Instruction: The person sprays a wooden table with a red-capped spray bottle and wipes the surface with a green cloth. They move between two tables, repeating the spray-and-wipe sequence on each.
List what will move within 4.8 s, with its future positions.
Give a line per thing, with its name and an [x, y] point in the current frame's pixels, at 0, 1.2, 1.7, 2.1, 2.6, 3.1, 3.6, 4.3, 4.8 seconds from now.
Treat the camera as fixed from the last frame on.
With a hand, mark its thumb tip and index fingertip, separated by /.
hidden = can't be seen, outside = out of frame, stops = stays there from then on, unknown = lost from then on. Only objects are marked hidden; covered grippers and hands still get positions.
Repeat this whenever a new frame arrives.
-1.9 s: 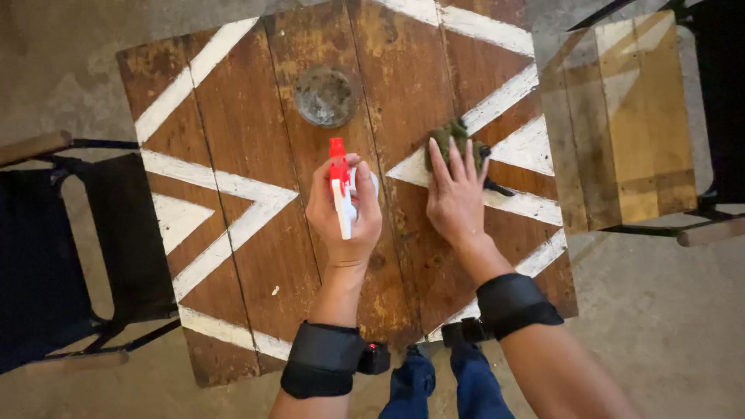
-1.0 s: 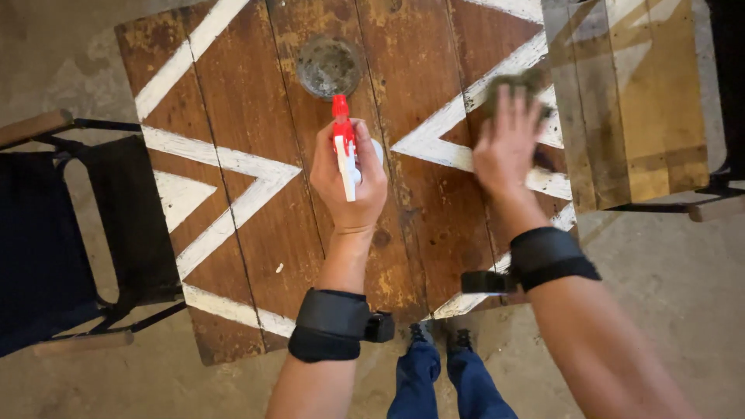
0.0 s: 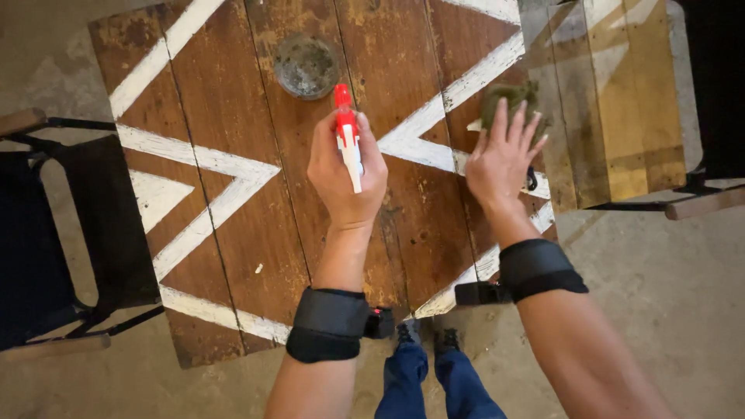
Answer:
white spray bottle with red nozzle: [348, 136] [367, 177] [351, 212] [346, 226] [350, 223] [383, 264] [448, 341] [382, 367] [346, 309]
green cloth: [510, 109] [417, 173] [495, 158] [404, 193] [523, 182] [512, 183] [526, 199] [507, 230] [454, 229]
left hand: [360, 117]/[349, 113] [382, 155]/[376, 148] [363, 188]/[356, 179] [363, 201]/[353, 194] [367, 200]/[355, 196] [405, 246]/[391, 241] [477, 338]/[453, 333] [419, 356]/[399, 352] [369, 287]/[348, 287]
right hand: [482, 130]/[505, 97] [406, 208]/[401, 174] [470, 184]/[486, 148] [400, 227]/[394, 192] [488, 209]/[520, 182] [491, 220]/[506, 183] [525, 215]/[528, 187] [481, 249]/[499, 217] [439, 261]/[448, 226]

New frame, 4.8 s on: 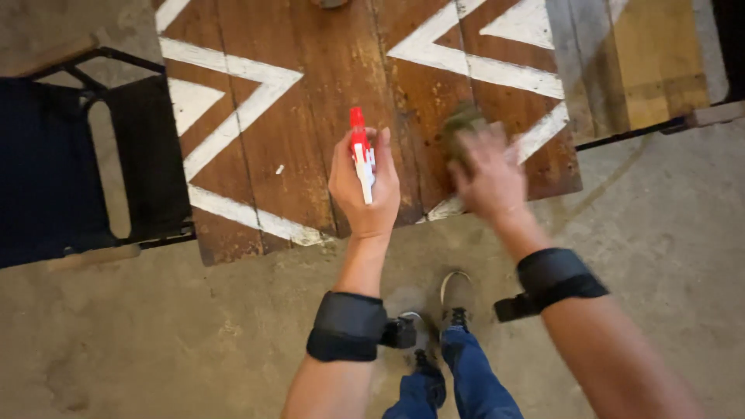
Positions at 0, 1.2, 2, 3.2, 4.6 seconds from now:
white spray bottle with red nozzle: [362, 156] [354, 151] [384, 180] [394, 181] outside
green cloth: [468, 133] [537, 137] [534, 134] [480, 138] [512, 4]
left hand: [384, 134]/[365, 131] [374, 132]/[364, 135] [407, 160]/[396, 164] [411, 161]/[398, 158] outside
right hand: [454, 168]/[462, 131] [507, 162]/[537, 130] [509, 171]/[520, 132] [460, 167]/[477, 132] [473, 33]/outside

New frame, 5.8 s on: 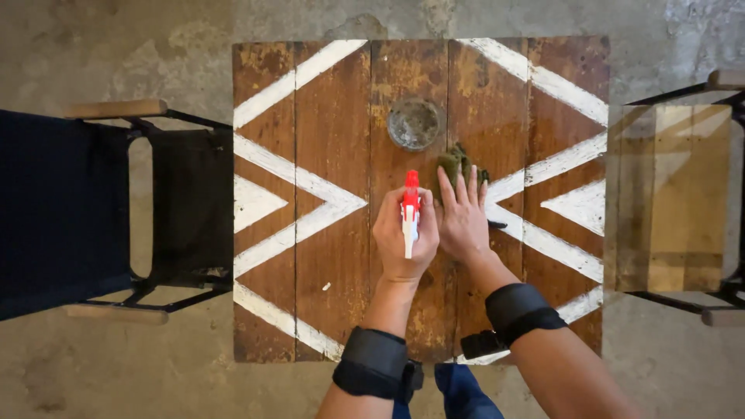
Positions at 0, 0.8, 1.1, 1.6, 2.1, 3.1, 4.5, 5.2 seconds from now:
white spray bottle with red nozzle: [410, 214] [354, 240] [334, 257] [334, 260] [281, 241] [244, 207] [259, 209] [258, 219]
green cloth: [460, 169] [452, 183] [447, 198] [443, 211] [440, 209] [367, 142] [452, 146] [361, 189]
left hand: [426, 194]/[419, 192] [378, 231]/[362, 225] [354, 255]/[336, 255] [358, 256]/[335, 263] [305, 230]/[294, 228] [265, 192]/[254, 190] [278, 195]/[267, 191] [275, 201]/[267, 200]
right hand: [430, 201]/[444, 166] [433, 210]/[440, 175] [427, 220]/[438, 191] [425, 231]/[437, 204] [420, 231]/[435, 203] [344, 165]/[354, 131] [425, 159]/[449, 131] [352, 216]/[350, 189]

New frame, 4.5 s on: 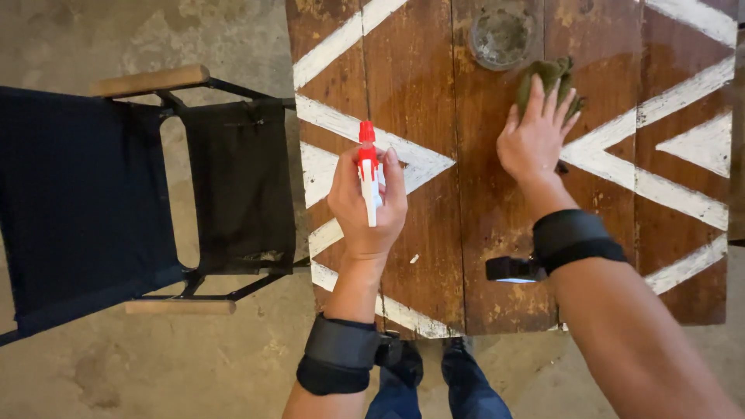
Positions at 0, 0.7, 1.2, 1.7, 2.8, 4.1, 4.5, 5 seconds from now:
white spray bottle with red nozzle: [369, 172] [368, 183] [372, 224] [380, 242] [376, 247] [437, 336] [373, 341] [346, 296]
green cloth: [547, 87] [446, 147] [472, 153] [483, 178] [486, 201] [546, 228] [534, 216] [397, 210]
left hand: [390, 152]/[377, 149] [387, 160]/[377, 160] [391, 201]/[377, 196] [401, 221]/[388, 219] [398, 227]/[386, 234] [464, 339]/[436, 338] [408, 335]/[389, 337] [371, 279]/[353, 280]
right hand: [513, 106]/[540, 71] [436, 179]/[432, 149] [450, 184]/[459, 148] [478, 211]/[471, 177] [474, 231]/[477, 199] [526, 248]/[536, 222] [501, 233]/[518, 203] [386, 247]/[377, 218]

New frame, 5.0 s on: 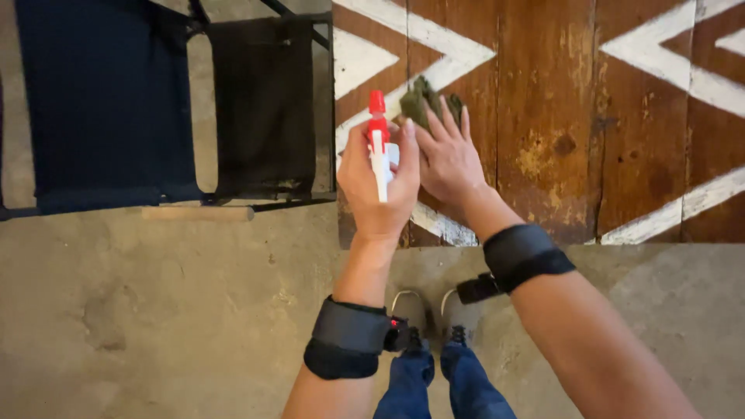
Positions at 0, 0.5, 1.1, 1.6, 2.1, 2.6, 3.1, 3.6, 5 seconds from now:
white spray bottle with red nozzle: [381, 145] [393, 144] [468, 187] [436, 242] [443, 243] [401, 256] [368, 249] [343, 160] [354, 63]
green cloth: [430, 106] [474, 87] [587, 142] [454, 179] [582, 181] [508, 198] [448, 186] [475, 107] [468, 84]
left hand: [409, 126]/[389, 127] [422, 130]/[402, 135] [492, 176]/[477, 162] [460, 229]/[450, 222] [469, 230]/[455, 232] [423, 238]/[414, 239] [388, 232]/[381, 234] [366, 143]/[352, 138] [382, 50]/[363, 56]
right hand: [415, 148]/[408, 117] [446, 125]/[454, 85] [550, 164]/[577, 132] [431, 224]/[433, 190] [553, 209]/[565, 177] [474, 226]/[488, 194] [436, 209]/[434, 178] [447, 137]/[461, 99] [429, 114]/[454, 75]

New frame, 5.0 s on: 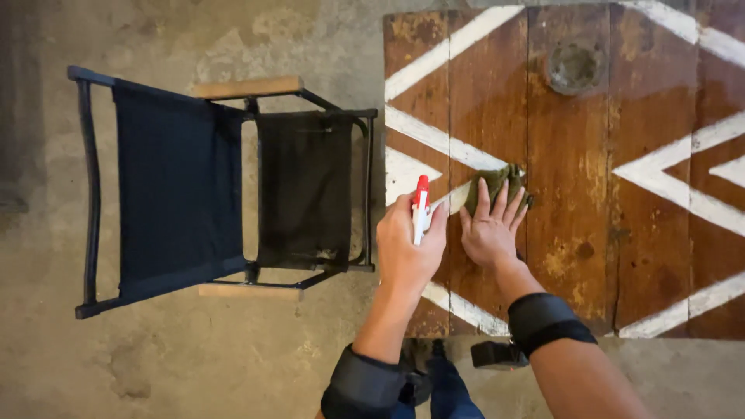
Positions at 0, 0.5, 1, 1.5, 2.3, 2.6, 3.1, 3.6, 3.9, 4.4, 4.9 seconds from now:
white spray bottle with red nozzle: [419, 211] [389, 204] [376, 206] [364, 208] [368, 209] [373, 207] [373, 212] [358, 263] [385, 279] [405, 316] [406, 345]
green cloth: [497, 189] [485, 136] [398, 105] [392, 114] [428, 128] [396, 154] [498, 140] [390, 191] [497, 179] [508, 199] [488, 202]
left hand: [444, 205]/[426, 204] [414, 187]/[399, 188] [397, 191]/[389, 181] [382, 191]/[377, 186] [385, 193]/[378, 187] [390, 191]/[382, 188] [389, 197]/[382, 194] [371, 249]/[364, 238] [397, 272]/[393, 265] [421, 311]/[414, 304] [424, 341]/[408, 344]
right hand: [462, 211]/[484, 180] [454, 159]/[474, 125] [382, 136]/[381, 103] [409, 123]/[403, 97] [410, 162]/[414, 129] [396, 185]/[389, 151] [474, 166]/[495, 138] [395, 221]/[386, 191] [488, 209]/[502, 179] [486, 222]/[505, 191] [464, 225]/[478, 193]

